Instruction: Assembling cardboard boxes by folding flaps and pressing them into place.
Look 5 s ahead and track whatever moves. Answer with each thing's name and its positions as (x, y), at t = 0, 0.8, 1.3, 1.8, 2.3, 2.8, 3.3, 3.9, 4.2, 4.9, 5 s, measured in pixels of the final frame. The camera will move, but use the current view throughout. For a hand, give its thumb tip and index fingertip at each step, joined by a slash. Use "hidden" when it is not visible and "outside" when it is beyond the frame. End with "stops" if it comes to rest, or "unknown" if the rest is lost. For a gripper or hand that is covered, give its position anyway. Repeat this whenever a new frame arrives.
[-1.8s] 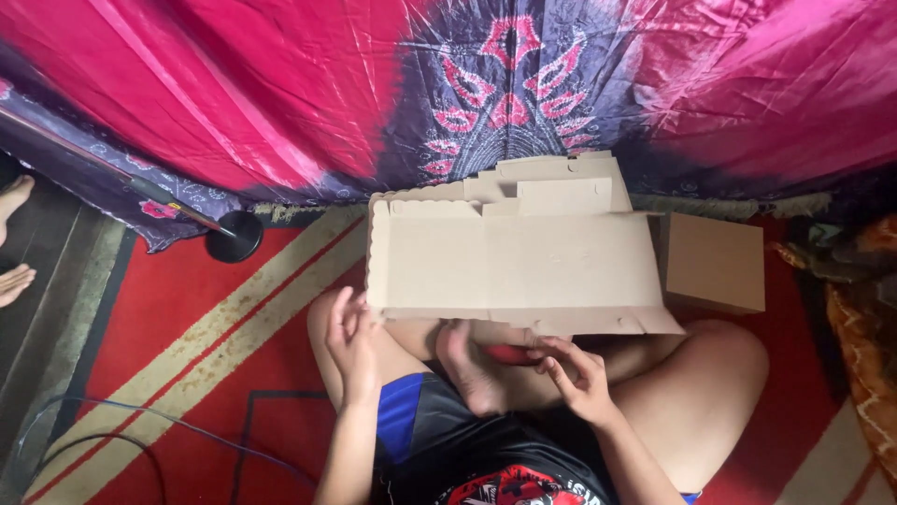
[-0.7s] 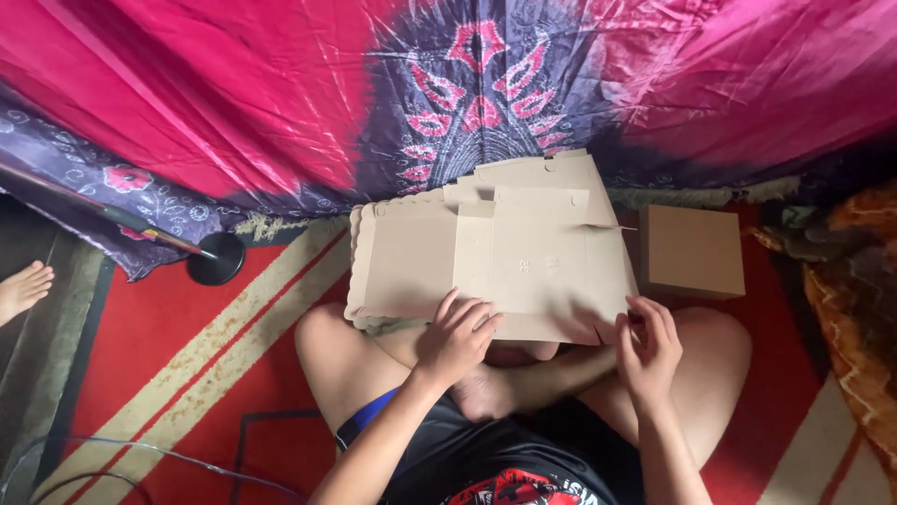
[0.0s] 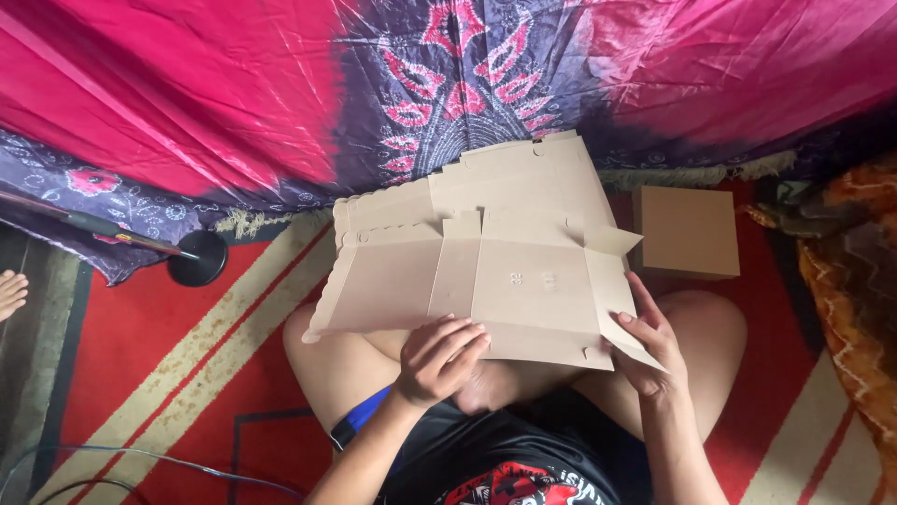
die-cut cardboard box blank: (476, 285) (480, 263) (521, 241) (513, 226) (465, 260) (465, 261) (467, 262) (464, 259) (459, 260) (459, 267) (462, 271)
left hand: (481, 340)/(491, 339) (434, 356)/(444, 355) (431, 292)/(441, 291) (409, 272)/(413, 276) (378, 315)/(410, 303) (473, 397)/(474, 360) (461, 346)/(464, 332) (477, 352)/(483, 332) (468, 355)/(478, 335) (428, 365)/(443, 341) (443, 363)/(461, 339)
right hand: (619, 317)/(630, 274) (605, 352)/(622, 296) (659, 333)/(683, 280) (590, 346)/(619, 315) (564, 344)/(547, 347) (568, 357)/(602, 314) (522, 363)/(492, 355) (501, 344)/(481, 328) (513, 344)/(494, 329) (550, 344)/(528, 329) (527, 348)/(504, 338)

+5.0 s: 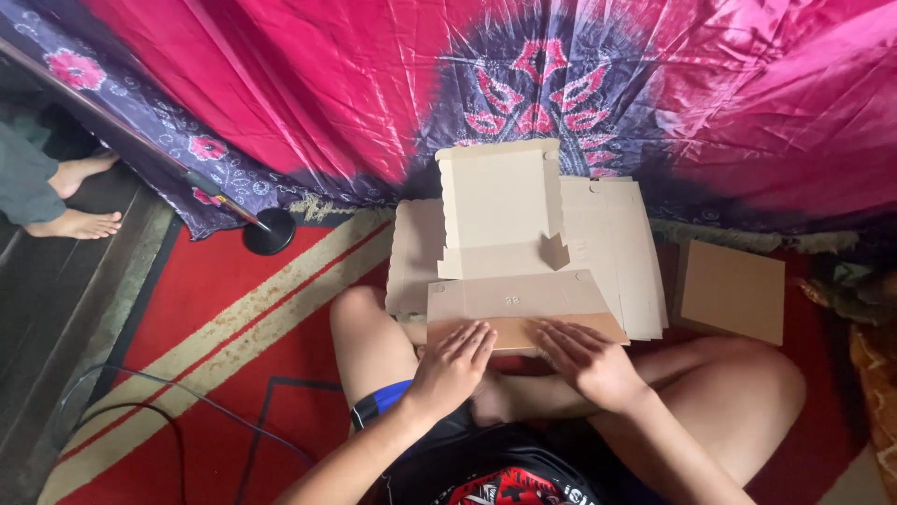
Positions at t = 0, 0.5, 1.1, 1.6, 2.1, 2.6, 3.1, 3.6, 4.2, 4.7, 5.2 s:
die-cut cardboard box blank: (506, 269) (509, 276) (515, 262) (506, 259) (500, 293) (509, 325) (515, 204) (519, 205) (522, 197) stops
left hand: (472, 353)/(493, 333) (488, 350)/(500, 340) (513, 332)/(514, 329) (485, 342)/(496, 340) (479, 387)/(485, 389) (488, 415)/(488, 418) (495, 282)/(504, 281) (510, 291)/(511, 254) (519, 243)/(519, 218) (519, 270)/(519, 229) (520, 277)/(523, 234)
right hand: (554, 348)/(535, 334) (548, 353)/(534, 340) (546, 336)/(528, 332) (556, 349)/(541, 340) (559, 301)/(570, 265) (545, 224)/(556, 227) (588, 154)/(636, 111) (505, 286)/(507, 252) (517, 263)/(529, 230) (515, 278)/(531, 232) (520, 274)/(522, 242)

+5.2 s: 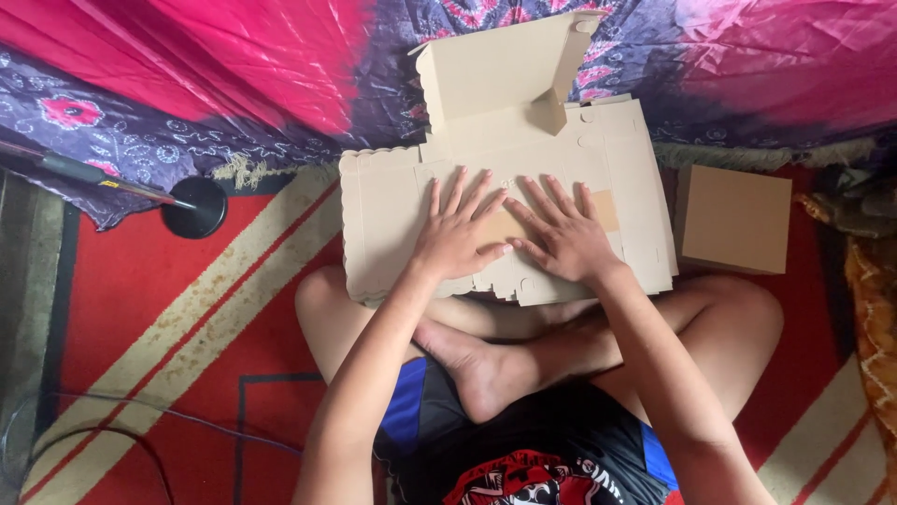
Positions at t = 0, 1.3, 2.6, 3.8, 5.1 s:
left hand: (508, 248)/(506, 193) (511, 249)/(507, 190) (508, 250)/(507, 193) (481, 216)/(490, 183) (474, 216)/(482, 179)
right hand: (508, 244)/(506, 201) (542, 247)/(526, 194) (513, 262)/(510, 225) (560, 244)/(571, 212) (532, 240)/(546, 203)

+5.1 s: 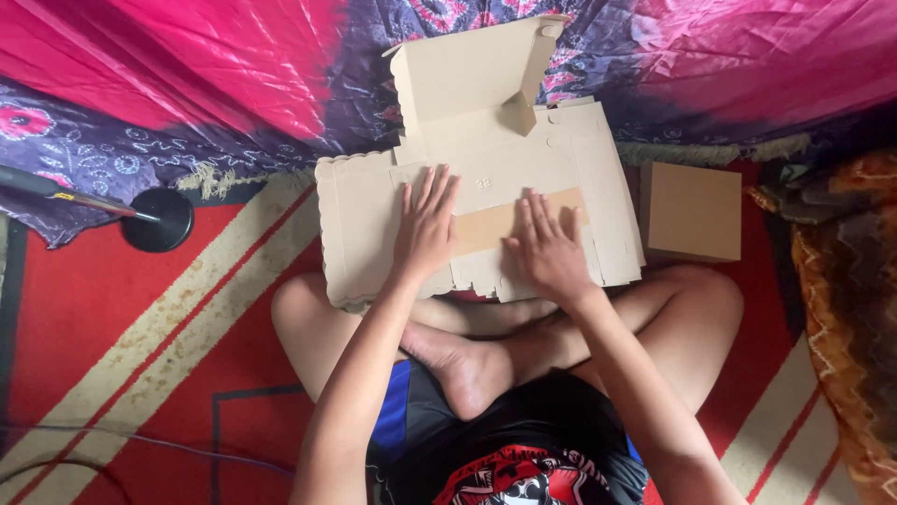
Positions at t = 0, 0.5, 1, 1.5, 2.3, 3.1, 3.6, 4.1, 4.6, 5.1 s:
left hand: (451, 215)/(458, 179) (438, 200)/(437, 167) (469, 215)/(456, 180) (462, 216)/(462, 183) (479, 214)/(474, 176) (490, 225)/(485, 185) (458, 217)/(464, 185) (431, 227)/(432, 193) (451, 269)/(446, 235) (489, 262)/(487, 220)
right hand: (509, 237)/(521, 201) (420, 286)/(427, 230) (534, 232)/(543, 189) (466, 239)/(464, 201) (484, 214)/(482, 178) (493, 223)/(497, 186) (524, 202)/(528, 166) (557, 214)/(571, 180) (518, 262)/(523, 223) (514, 238)/(510, 198)

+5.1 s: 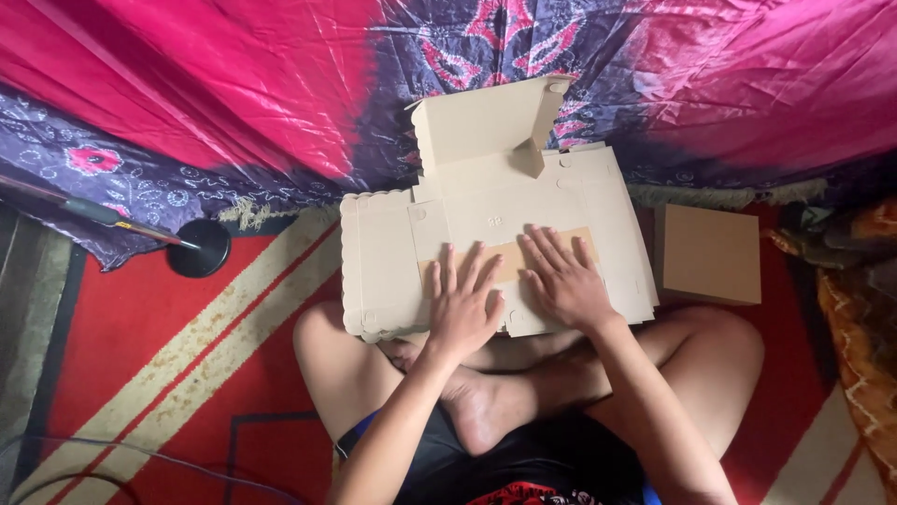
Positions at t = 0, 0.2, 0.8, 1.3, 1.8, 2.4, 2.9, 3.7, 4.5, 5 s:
left hand: (500, 297)/(500, 257) (493, 290)/(492, 252) (495, 295)/(491, 256) (489, 312)/(494, 289) (489, 314)/(499, 292) (487, 314)/(499, 293) (488, 314)/(498, 292) (488, 313)/(497, 292) (488, 312)/(497, 291) (528, 314)/(517, 281)
right hand: (526, 274)/(522, 236) (551, 256)/(553, 220) (569, 305)/(569, 277) (539, 319)/(529, 289) (516, 309)/(511, 289) (552, 297)/(552, 280) (576, 288)/(576, 273) (598, 279)/(597, 264) (528, 297)/(527, 282) (538, 306)/(530, 284)

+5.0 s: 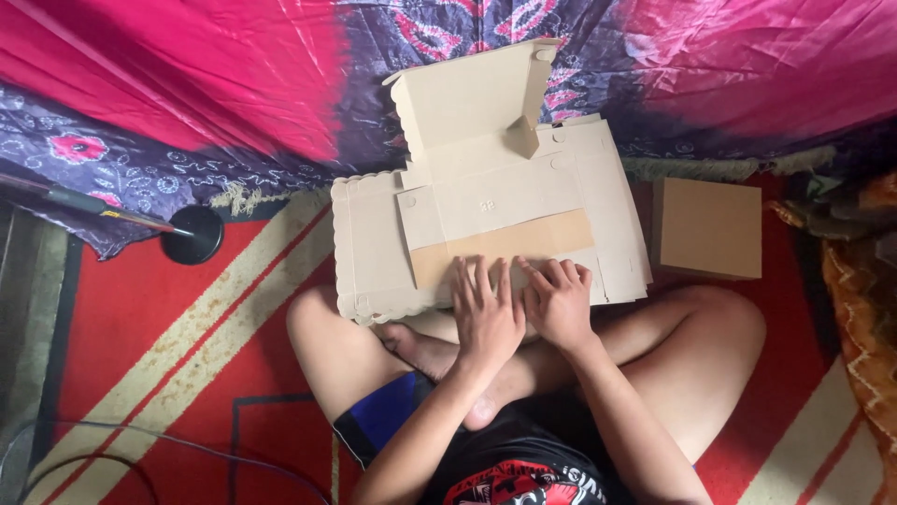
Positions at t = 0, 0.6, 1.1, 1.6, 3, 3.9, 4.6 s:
left hand: (517, 294)/(505, 261) (518, 304)/(502, 269) (477, 307)/(465, 276) (455, 311)/(425, 283) (449, 308)/(421, 283) (486, 302)/(454, 274) (604, 292)/(576, 240)
right hand: (529, 285)/(520, 263) (544, 283)/(529, 262) (545, 282)/(530, 261) (545, 284)/(530, 263) (555, 272)/(538, 253) (598, 264)/(589, 241) (598, 271)/(589, 244)

